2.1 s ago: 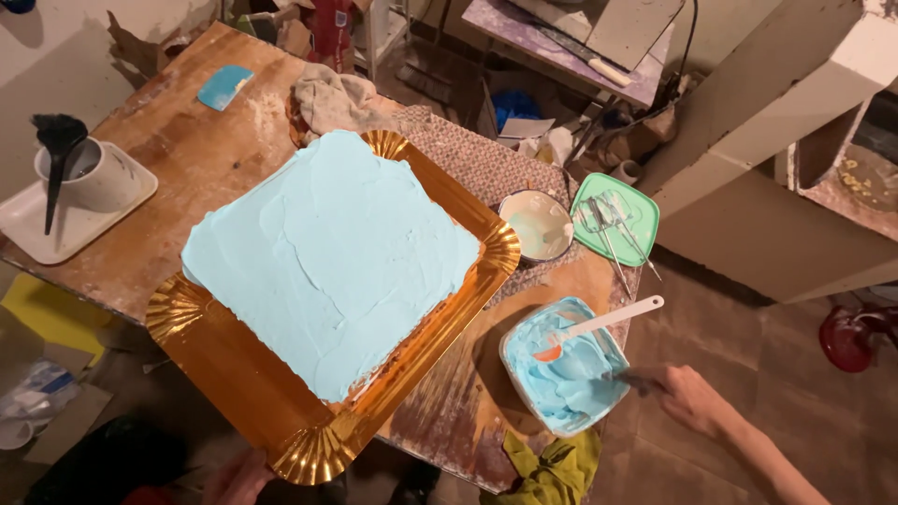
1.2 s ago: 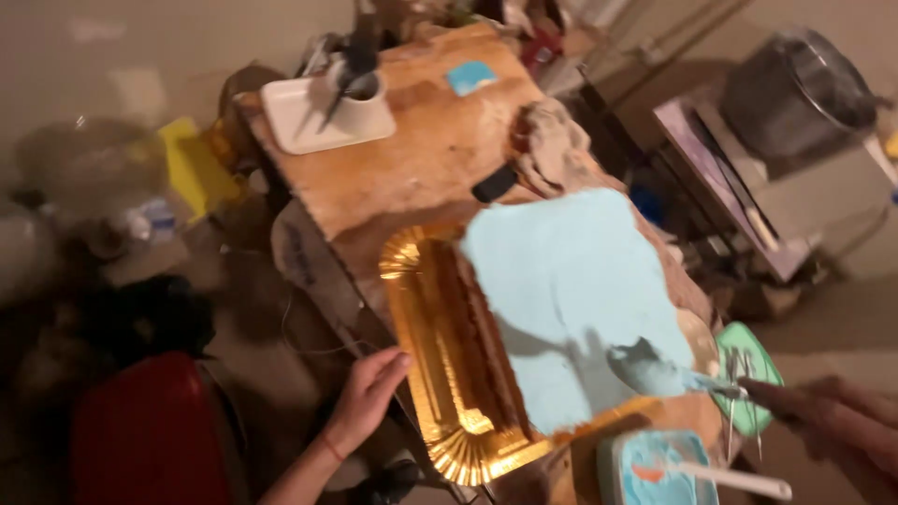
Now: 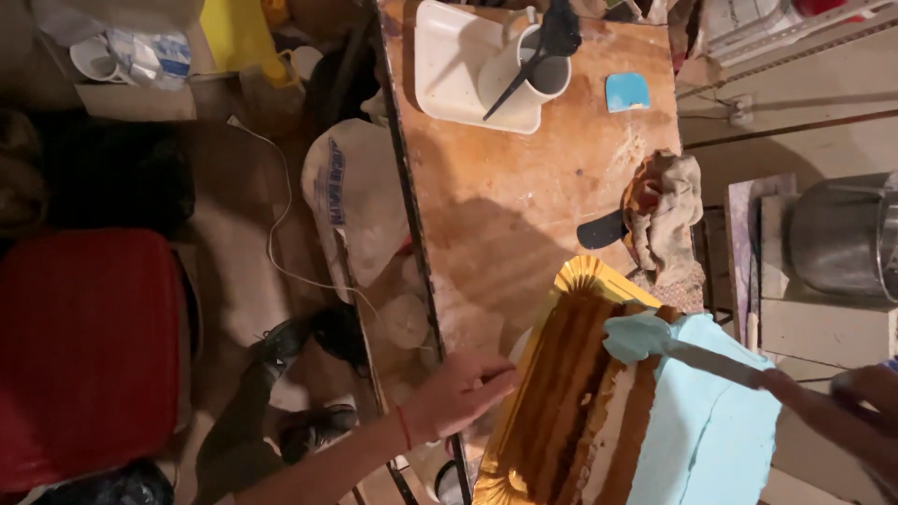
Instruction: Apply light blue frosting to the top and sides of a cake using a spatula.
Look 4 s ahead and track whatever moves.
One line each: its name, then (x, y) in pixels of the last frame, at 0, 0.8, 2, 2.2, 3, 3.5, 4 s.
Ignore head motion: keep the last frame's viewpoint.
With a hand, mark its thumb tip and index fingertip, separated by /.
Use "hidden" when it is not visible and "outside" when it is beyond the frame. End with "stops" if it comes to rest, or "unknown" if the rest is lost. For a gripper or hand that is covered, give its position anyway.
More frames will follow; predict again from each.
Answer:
metal icing spatula: (723, 366) (706, 363) (683, 332) (663, 354) outside outside outside
blue frosted cake on a gold tray: (666, 421) (663, 408) (665, 404) (664, 404) (675, 406) (665, 395) (569, 333)
left hand: (515, 377)/(517, 381) (516, 364)/(519, 372) (523, 355)/(523, 368) (524, 354)/(521, 366) (527, 352)/(512, 373) (481, 339)/(483, 353) (398, 395)/(396, 404)
right hand: (780, 408)/(735, 360) (787, 386)/(744, 352) (738, 374)/(695, 338) (733, 396)/(687, 353) unknown

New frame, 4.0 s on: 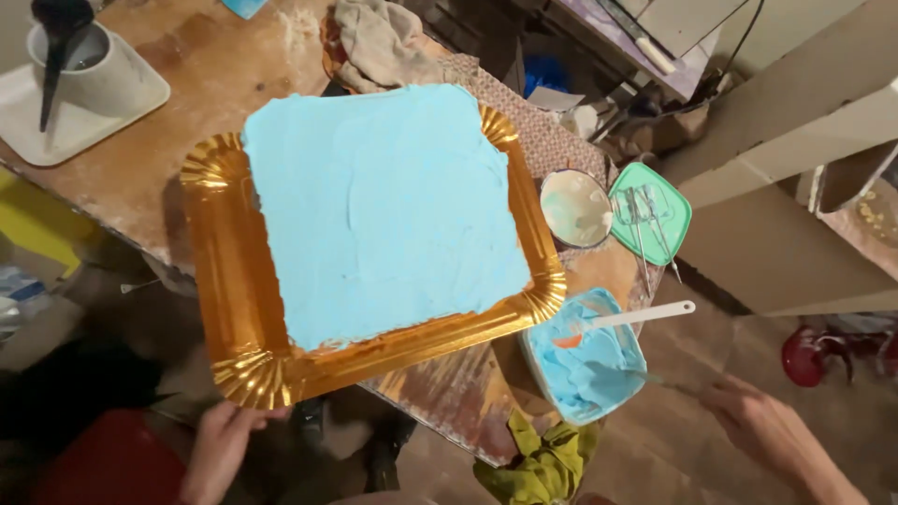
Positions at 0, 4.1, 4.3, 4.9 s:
metal icing spatula: (659, 382) hidden (362, 101) (344, 142)
blue frosted cake on a gold tray: (382, 224) (331, 215) stops
left hand: (252, 398)/(269, 404) (243, 336)/(239, 313) (184, 347)/(168, 295) (176, 349)/(116, 293)

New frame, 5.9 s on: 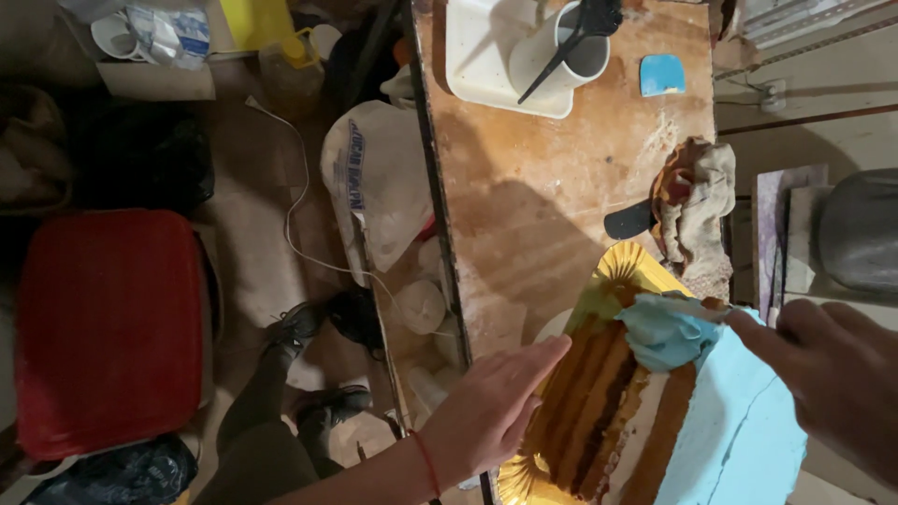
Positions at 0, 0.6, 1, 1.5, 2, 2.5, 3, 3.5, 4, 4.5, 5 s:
metal icing spatula: (709, 313) (705, 321) (699, 335) (696, 344) (701, 324) (692, 349) (692, 356) (730, 306) (692, 359) (678, 370) (686, 371)
left hand: (536, 402)/(558, 336) (539, 395)/(567, 339) (540, 389)/(566, 332) (536, 383)/(566, 334) (540, 375)/(569, 326) (538, 375)/(566, 324) (540, 375)/(573, 321) (540, 364)/(584, 306) (543, 356)/(584, 299) stops
right hand: (776, 386)/(738, 326) (790, 384)/(723, 324) (774, 401)/(720, 336) (776, 400)/(709, 358) (773, 376)/(725, 327) (777, 416)/(698, 367) (766, 416)/(704, 368) (794, 350)/(752, 319) (758, 414)/(702, 360) (754, 423)/(690, 378) (745, 414)/(690, 373)

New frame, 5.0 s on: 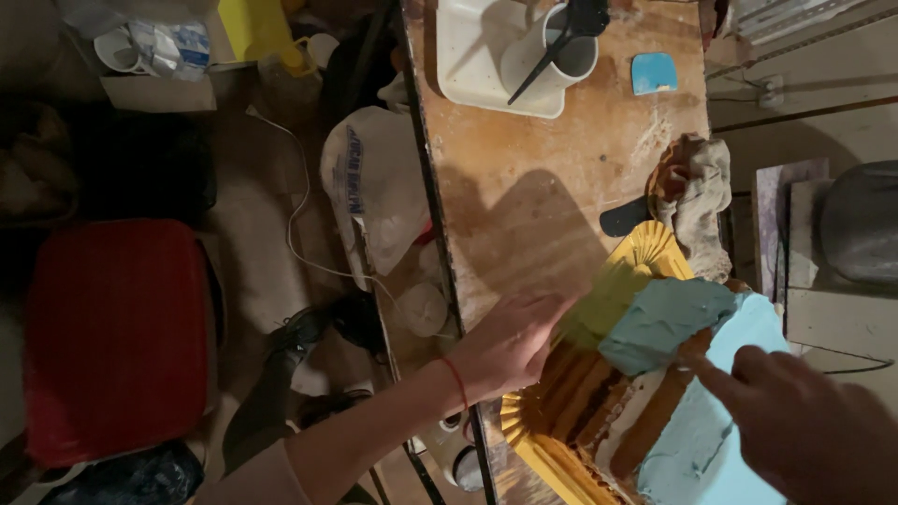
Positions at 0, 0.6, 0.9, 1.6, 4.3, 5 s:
metal icing spatula: (685, 359) (687, 345) (707, 331) (688, 353) outside outside
blue frosted cake on a gold tray: (690, 396) (691, 396) (691, 394) (688, 396) (740, 456) (740, 456)
left hand: (546, 348)/(583, 285) (543, 343)/(585, 283) (544, 342)/(583, 283) (544, 346)/(581, 284) outside outside
right hand: (744, 399)/(689, 361) (757, 403)/(700, 359) (771, 382)/(744, 347) (764, 402)/(701, 366) outside outside

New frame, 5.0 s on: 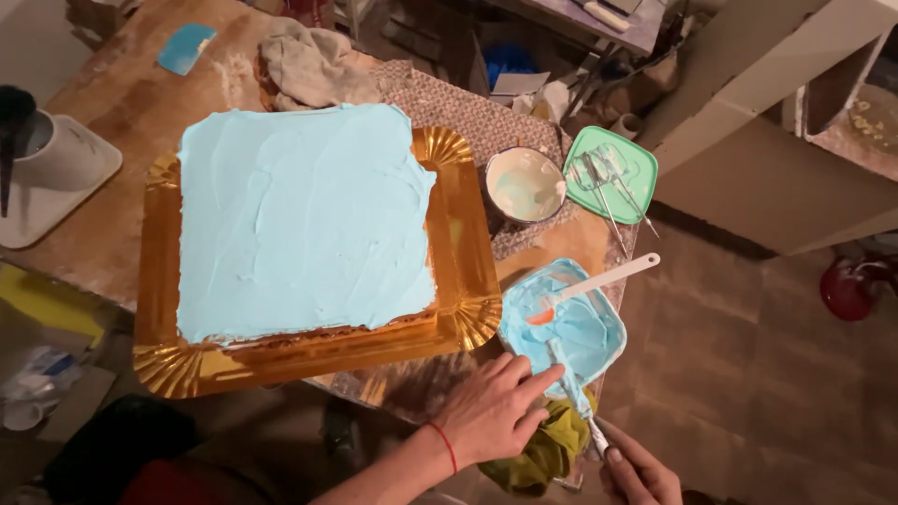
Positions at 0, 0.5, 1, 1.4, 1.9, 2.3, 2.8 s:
metal icing spatula: (586, 414) (590, 412) (595, 418) (597, 393) (628, 336) (626, 337) (610, 369)
left hand: (543, 415)/(557, 370) (519, 405)/(533, 373) (495, 390)/(498, 321) (476, 395)/(487, 336) (479, 421)/(462, 361) (499, 394)/(477, 363) (504, 396)/(485, 362)
right hand: (610, 458)/(600, 427) (615, 458)/(602, 428) (620, 464)/(612, 436) (627, 440)/(616, 408) (696, 354)/(661, 327) (672, 341)/(674, 340) (626, 377)/(609, 363)

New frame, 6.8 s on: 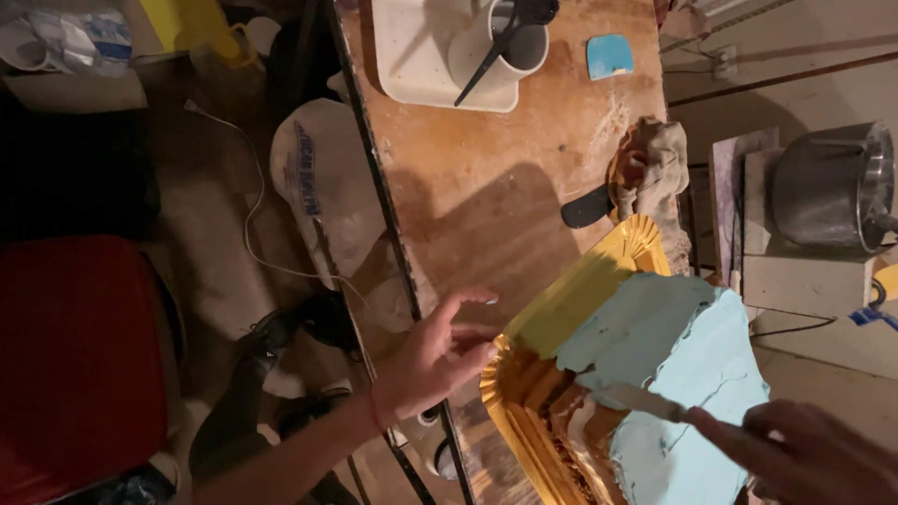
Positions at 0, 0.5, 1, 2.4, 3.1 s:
metal icing spatula: (671, 410) (665, 408) (659, 407) (693, 325) (702, 321)
left hand: (490, 353)/(491, 306) (492, 377)/(489, 325) (490, 400)/(485, 344) stops

